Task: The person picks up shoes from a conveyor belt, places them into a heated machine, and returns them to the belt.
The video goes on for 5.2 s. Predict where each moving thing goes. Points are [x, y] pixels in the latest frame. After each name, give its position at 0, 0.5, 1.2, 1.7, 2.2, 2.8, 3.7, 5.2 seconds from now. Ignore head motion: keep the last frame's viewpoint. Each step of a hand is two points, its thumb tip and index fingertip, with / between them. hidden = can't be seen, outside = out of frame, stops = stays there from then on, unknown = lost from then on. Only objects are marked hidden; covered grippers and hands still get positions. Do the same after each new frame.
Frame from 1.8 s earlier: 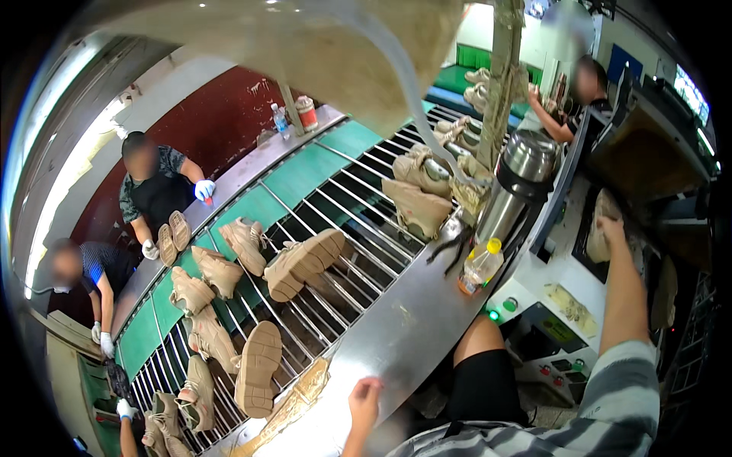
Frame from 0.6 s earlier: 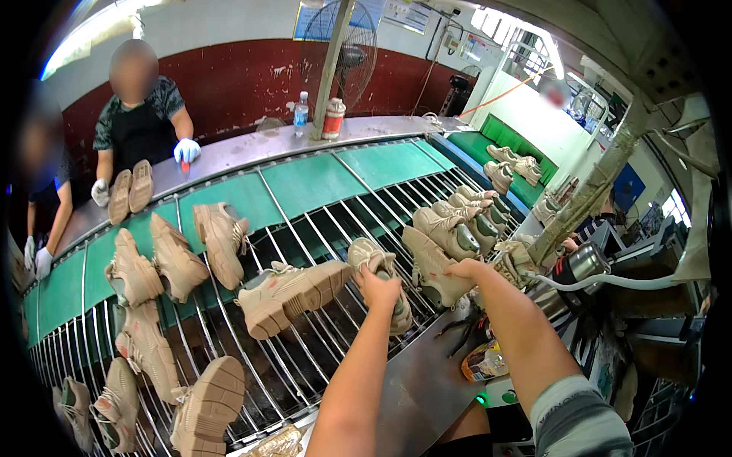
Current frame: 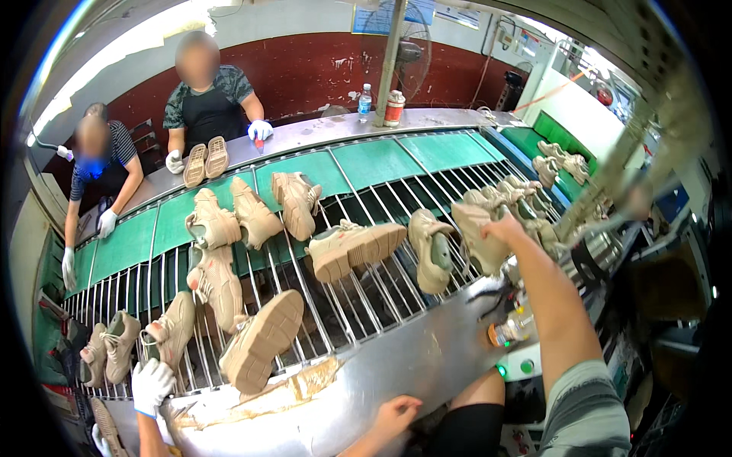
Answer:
beige sneaker: [480, 236] [515, 368] [626, 328] [608, 327] [598, 328] hidden hidden hidden
beige sneaker: [645, 399] [645, 399] [645, 399] [645, 399] [635, 407] [626, 441] [304, 381] [393, 279]
beige sneaker: [355, 249] [355, 249] [355, 249] [355, 249] [355, 249] [355, 249] [370, 237] [661, 413]
left hand: [414, 400]/[418, 396] [487, 435]/[484, 382] [439, 399]/[442, 395] [487, 394]/[485, 381] [446, 402]/[449, 398] [501, 440]/[512, 418] [289, 421]/[271, 398] [391, 365]/[387, 361]
right hand: [486, 235]/[507, 217] [547, 418]/[541, 379] [632, 338]/[642, 330] [601, 341]/[613, 340] [631, 408]/[634, 412] [606, 443]/[613, 444] [346, 240]/[365, 250] [632, 405]/[638, 401]

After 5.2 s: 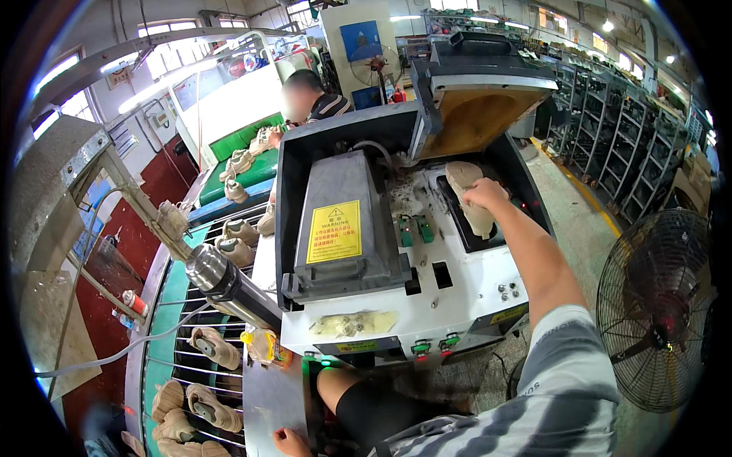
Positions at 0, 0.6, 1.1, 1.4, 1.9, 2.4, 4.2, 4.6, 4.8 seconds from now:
beige sneaker: [470, 198] [496, 216] stops
left hand: [287, 430]/[285, 430] [449, 364]/[448, 362] [374, 381]/[380, 383] [291, 424]/[297, 423] [292, 437]/[300, 437] [290, 443]/[297, 441] unknown
right hand: [471, 204]/[477, 188] [555, 297]/[555, 303] [559, 313]/[569, 306] [488, 303]/[496, 295] [424, 301]/[426, 294] [418, 355]/[419, 348] [298, 369]/[291, 362] [270, 372]/[262, 366] [235, 376]/[226, 369]

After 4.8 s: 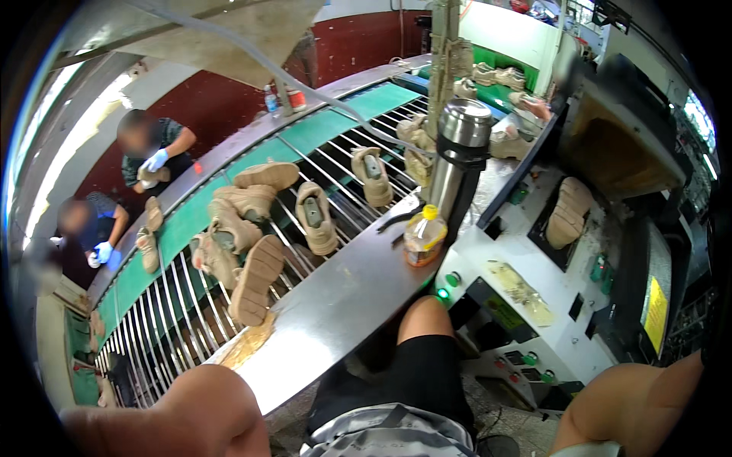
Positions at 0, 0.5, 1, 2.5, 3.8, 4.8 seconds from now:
beige sneaker: [568, 213] [577, 202] [585, 210] [285, 238] [290, 232] [290, 232]
beige sneaker: [651, 352] [651, 352] [651, 352] [651, 352] [648, 306] [602, 315]
beige sneaker: [256, 280] [265, 258] [274, 279] [377, 338] [570, 222] hidden
right hand: [631, 358]/[626, 347] [555, 195]/[573, 175] [575, 211]/[604, 213] [416, 342]/[385, 331] [637, 300]/[659, 295] [558, 338]/[575, 322]

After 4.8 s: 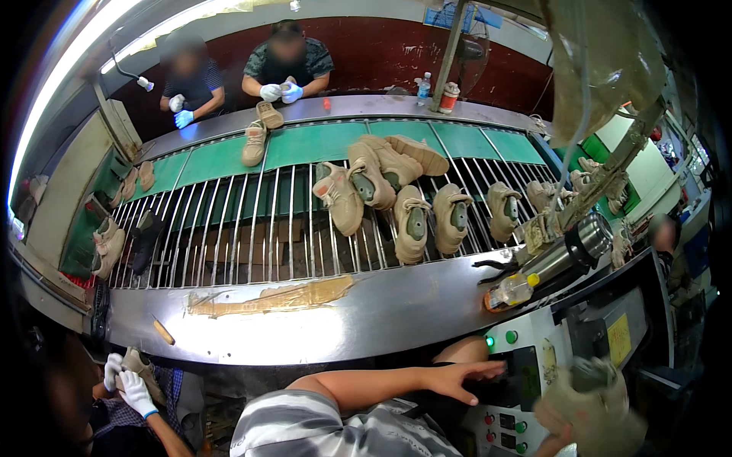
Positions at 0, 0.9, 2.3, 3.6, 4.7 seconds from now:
beige sneaker: [589, 411] [304, 224] [317, 235] stops
beige sneaker: [369, 176] [369, 176] [497, 355] [609, 434] hidden
beige sneaker: [339, 198] [339, 198] [339, 198] [339, 198] [354, 193]
left hand: [475, 402]/[502, 368] [318, 252]/[296, 243] [445, 370]/[455, 346] [477, 447]/[473, 445] [377, 234]/[358, 210]
right hand: [557, 410]/[569, 407] [458, 362]/[460, 362] [485, 393]/[509, 357] outside [467, 440]/[468, 442]

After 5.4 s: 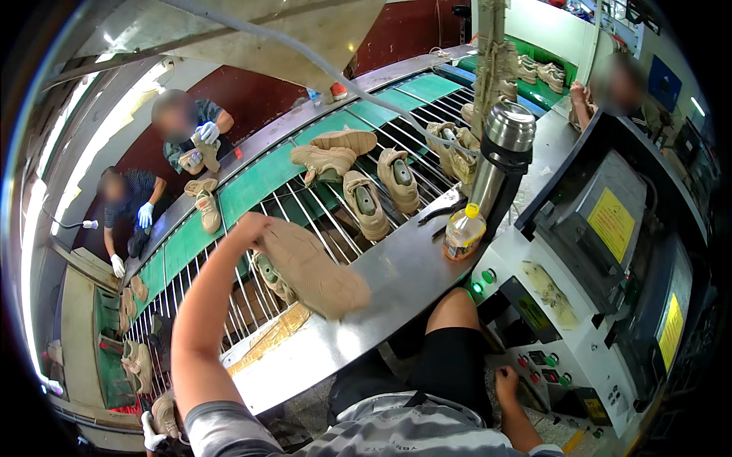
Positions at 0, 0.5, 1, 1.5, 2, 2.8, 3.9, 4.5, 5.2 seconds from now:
beige sneaker: hidden hidden hidden hidden hidden [626, 241] [317, 235] [319, 225] [319, 225]
beige sneaker: [311, 270] [350, 311] [357, 320] [357, 321] [351, 324] [355, 323] [350, 328] [575, 260] [601, 223]
left hand: [274, 221]/[276, 225] [324, 258]/[324, 258] [373, 297]/[373, 297] [368, 299]/[369, 299] [364, 299]/[366, 300] [370, 301]/[370, 298] [315, 224]/[305, 224] [342, 314]/[344, 314] [442, 325]/[440, 303]
right hand: [498, 372]/[498, 371] [507, 389]/[507, 389] [496, 354]/[496, 353] [530, 298]/[532, 297] [532, 286]/[538, 278] [594, 253]/[622, 252] [360, 348]/[363, 309] [585, 305]/[602, 263] [600, 257]/[606, 251]

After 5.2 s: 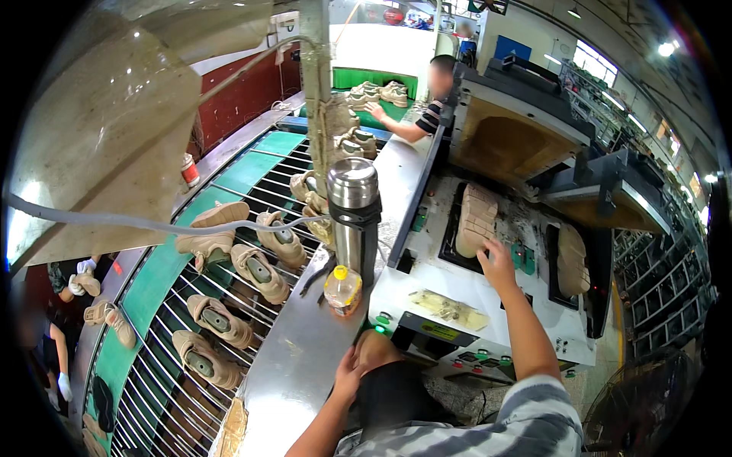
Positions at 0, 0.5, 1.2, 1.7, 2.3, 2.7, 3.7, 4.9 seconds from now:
beige sneaker: [572, 259] [574, 258] [577, 319] [236, 430] [194, 401] [190, 393] [200, 393] [200, 393]
beige sneaker: [205, 244] [205, 244] [205, 244] [205, 244] [199, 241] [193, 239] [362, 456] [569, 267]
left hand: [364, 366]/[353, 348] [338, 383]/[337, 378] [384, 398]/[385, 380] [252, 456]/[232, 421] [197, 408]/[186, 406] [201, 402]/[190, 413] [327, 452]/[310, 416] [427, 390]/[426, 387]
right hand: [481, 253]/[486, 245] [565, 262]/[582, 253] [559, 320]/[578, 306] [293, 402]/[285, 396] [202, 262]/[211, 262] [195, 227]/[198, 230] [393, 425]/[370, 424] [569, 265]/[581, 256]

